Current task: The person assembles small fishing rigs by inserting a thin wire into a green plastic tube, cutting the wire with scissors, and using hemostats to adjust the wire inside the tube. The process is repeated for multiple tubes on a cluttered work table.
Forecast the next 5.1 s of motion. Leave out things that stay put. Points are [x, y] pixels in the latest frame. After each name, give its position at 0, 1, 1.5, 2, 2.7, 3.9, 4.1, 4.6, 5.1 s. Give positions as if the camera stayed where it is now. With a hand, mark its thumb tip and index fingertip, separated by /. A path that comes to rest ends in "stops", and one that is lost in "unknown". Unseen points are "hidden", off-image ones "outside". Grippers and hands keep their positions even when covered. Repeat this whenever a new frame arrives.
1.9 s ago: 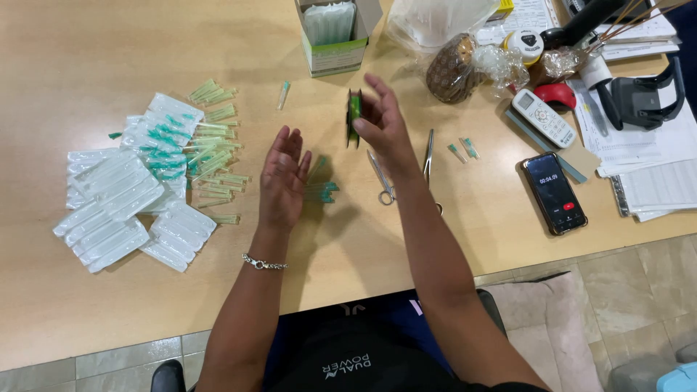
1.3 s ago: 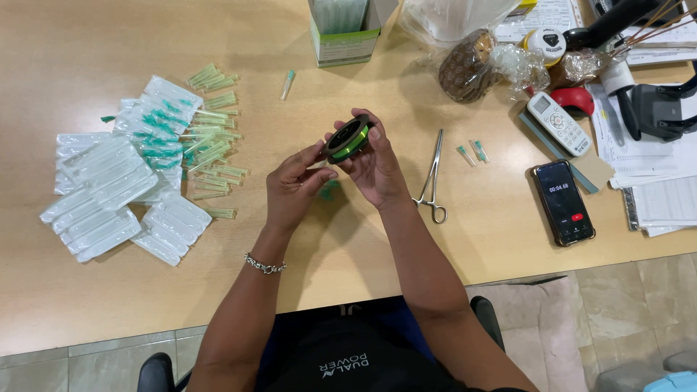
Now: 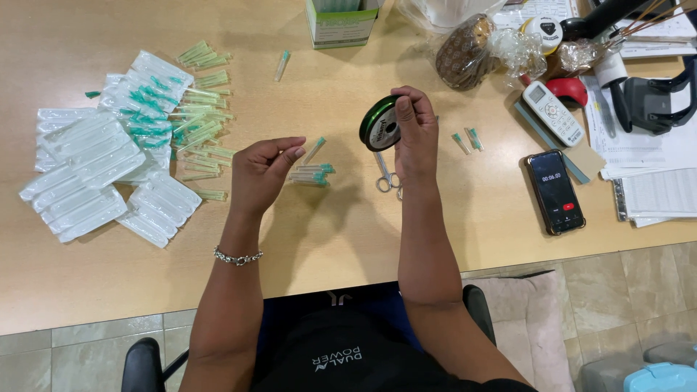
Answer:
black spool of green fishing line: [382, 123] [370, 178] [377, 189] [370, 180] [375, 123] [372, 107] stops
small steel scissors: [384, 172] [384, 172] [384, 172] [384, 172] [384, 172] [383, 163] [379, 168] [367, 153] [351, 114]
right hand: [406, 99]/[399, 94] [356, 165]/[350, 150] [364, 165]/[355, 162] [356, 161]/[355, 157] [385, 109]/[386, 98] [386, 182]/[392, 170] [386, 187]/[393, 182] [356, 165]/[364, 166] [335, 120]/[344, 140]

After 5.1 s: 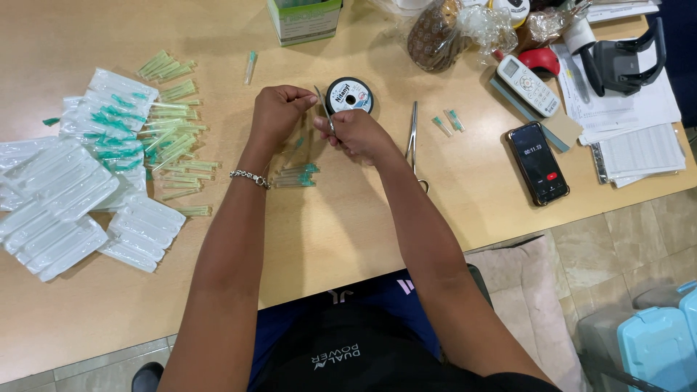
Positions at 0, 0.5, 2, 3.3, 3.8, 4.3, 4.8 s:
small steel scissors: [328, 114] [367, 164] [349, 171] stops
needle with green plastic hub: [300, 142] [300, 142] hidden [296, 138] [346, 103] [306, 140] [292, 148]
clear plastic needle cap: [291, 156] [291, 156] hidden [285, 146] [267, 148] hidden hidden
left hand: [313, 99]/[315, 97] [266, 81]/[271, 75] [264, 143]/[271, 139] [282, 145]/[283, 145] [267, 149]/[273, 142] [285, 147]/[287, 146] [290, 152]/[290, 152]
right hand: [312, 120]/[324, 138] [369, 187]/[383, 165] [289, 148]/[292, 149] [297, 139]/[298, 130] [345, 101]/[342, 100] [307, 135]/[308, 130] [301, 143]/[302, 137]

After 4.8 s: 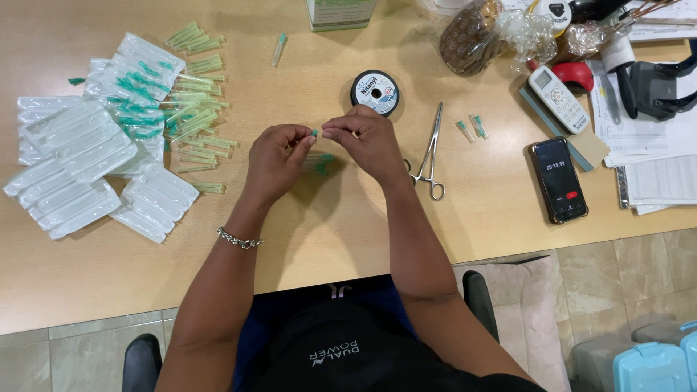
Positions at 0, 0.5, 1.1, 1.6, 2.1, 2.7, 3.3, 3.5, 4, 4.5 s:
needle with green plastic hub: [314, 134] [311, 133] [310, 134] [276, 111] [272, 111] [270, 117] stops
left hand: [312, 137]/[312, 138] [314, 139]/[314, 138] [316, 138]/[315, 135] [282, 117]/[283, 111] [279, 116]/[274, 102] [279, 123]/[272, 102] [281, 125]/[273, 106] stops
right hand: [325, 129]/[326, 124] [336, 120]/[330, 112] [328, 133]/[330, 124] [349, 115]/[348, 113] [317, 142]/[320, 136] [317, 140]/[320, 134] [313, 146]/[317, 146] stops

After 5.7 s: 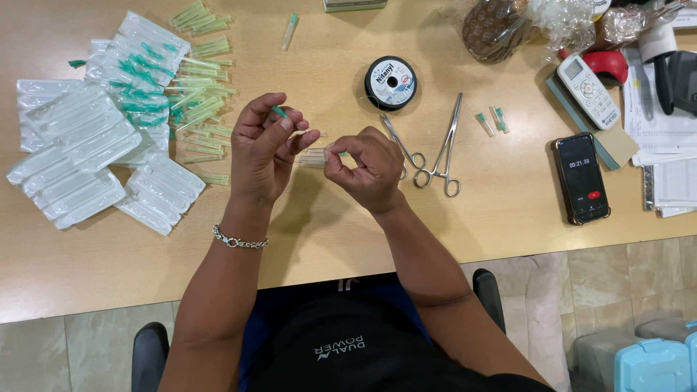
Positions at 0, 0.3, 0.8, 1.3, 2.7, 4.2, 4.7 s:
needle with green plastic hub: [281, 112] [281, 113] [282, 113] [283, 113] [261, 102] [338, 145] [340, 140]
left hand: [290, 121]/[281, 99] [291, 122]/[282, 100] [292, 122]/[283, 101] [292, 122]/[284, 100] [274, 110]/[259, 81] [343, 152]/[338, 137] [343, 151]/[340, 137]
right hand: [328, 146]/[331, 147] [327, 146]/[331, 148] [328, 145]/[331, 146] [322, 143]/[323, 139] [317, 140]/[328, 118] [337, 132]/[341, 129] [348, 123]/[350, 116]

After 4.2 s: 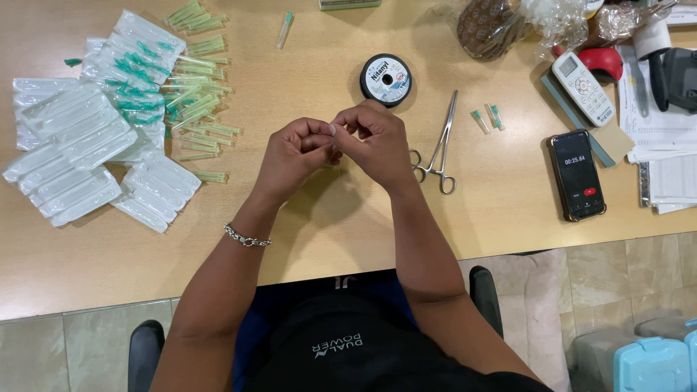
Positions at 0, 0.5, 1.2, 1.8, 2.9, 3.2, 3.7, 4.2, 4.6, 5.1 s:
needle with green plastic hub: [333, 142] [336, 137] [323, 130] [326, 137] [323, 128] [322, 127] [328, 133] [326, 131] [300, 124] [281, 111]
left hand: [338, 148]/[334, 133] [338, 148]/[335, 134] [324, 139]/[326, 121] [327, 140]/[331, 123] [324, 136]/[327, 121] [323, 133]/[326, 119] [332, 138]/[334, 125] [330, 136]/[333, 123] [295, 114]/[303, 108] [275, 105]/[280, 100]
right hand: [332, 129]/[336, 125] [343, 119]/[345, 113] [444, 78]/[443, 82] [326, 123]/[325, 111] [426, 75]/[422, 78] [347, 104]/[346, 98] [327, 119]/[327, 114] [330, 114]/[330, 104] [339, 138]/[335, 122] [447, 200]/[456, 169]

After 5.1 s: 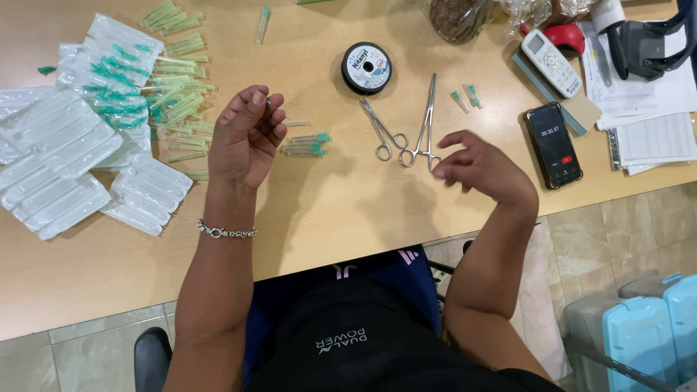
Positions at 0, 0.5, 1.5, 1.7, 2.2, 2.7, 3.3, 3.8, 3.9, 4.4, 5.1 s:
long steel hemostat: [426, 123] [426, 121] [439, 116] [403, 108] [281, 135] [284, 130] stops
needle with green plastic hub: [267, 101] [274, 102] [277, 93] [265, 87] [228, 79] [247, 78] stops
left hand: [260, 95]/[265, 91] [265, 96]/[267, 90] [269, 93]/[267, 87] [255, 89]/[254, 83] [221, 82]/[219, 80] [238, 85]/[236, 84] [240, 82]/[242, 81] [240, 83]/[246, 86] stops
right hand: [436, 176]/[441, 147] [433, 164]/[445, 149] [437, 162]/[456, 148] [381, 172]/[400, 143] [291, 197]/[297, 175] [290, 184]/[303, 178] [288, 179]/[304, 176] [289, 180]/[305, 177] stops

